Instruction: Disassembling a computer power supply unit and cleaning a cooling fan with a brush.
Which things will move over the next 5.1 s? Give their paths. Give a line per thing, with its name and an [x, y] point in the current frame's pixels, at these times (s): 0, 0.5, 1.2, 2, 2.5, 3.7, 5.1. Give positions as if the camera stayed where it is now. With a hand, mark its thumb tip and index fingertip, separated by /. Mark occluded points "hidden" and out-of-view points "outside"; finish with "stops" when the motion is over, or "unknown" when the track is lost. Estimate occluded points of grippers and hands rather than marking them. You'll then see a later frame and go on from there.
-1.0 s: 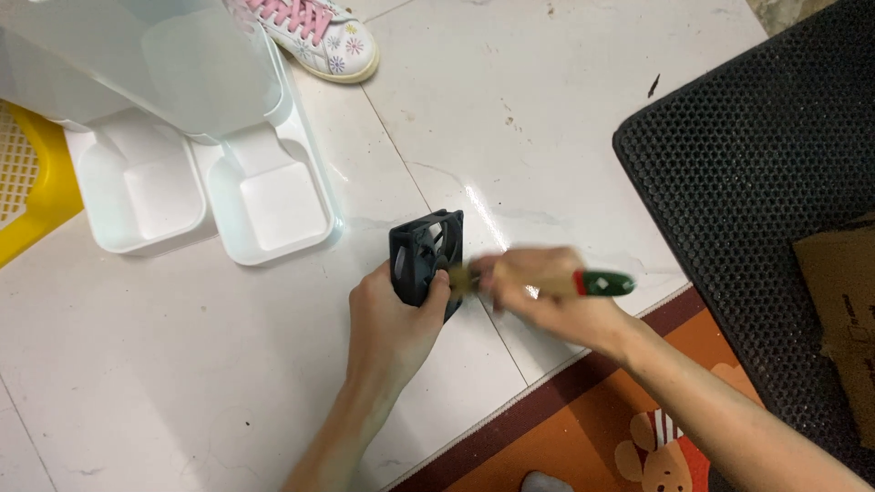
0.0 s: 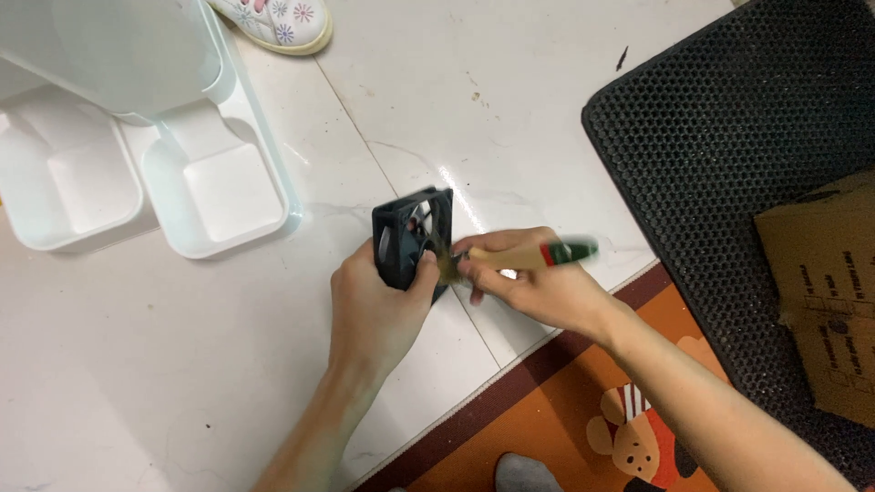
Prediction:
black square cooling fan: [414, 242] [427, 230] [454, 229] [456, 229] [434, 222] [448, 226] [498, 271]
wooden paintbrush with green and red handle tip: [517, 257] [566, 251] [601, 270] [585, 266] [684, 266] [557, 300] [648, 270]
left hand: [426, 252]/[417, 271] [447, 240]/[440, 251] [473, 242]/[465, 226] [473, 243]/[454, 217] [447, 241]/[441, 217] [445, 248]/[456, 225] [431, 276]/[464, 225]
right hand: [463, 251]/[457, 243] [495, 249]/[484, 246] [540, 248]/[519, 234] [523, 252]/[501, 249] [616, 248]/[603, 223] [485, 287]/[483, 279] [567, 294]/[564, 277]

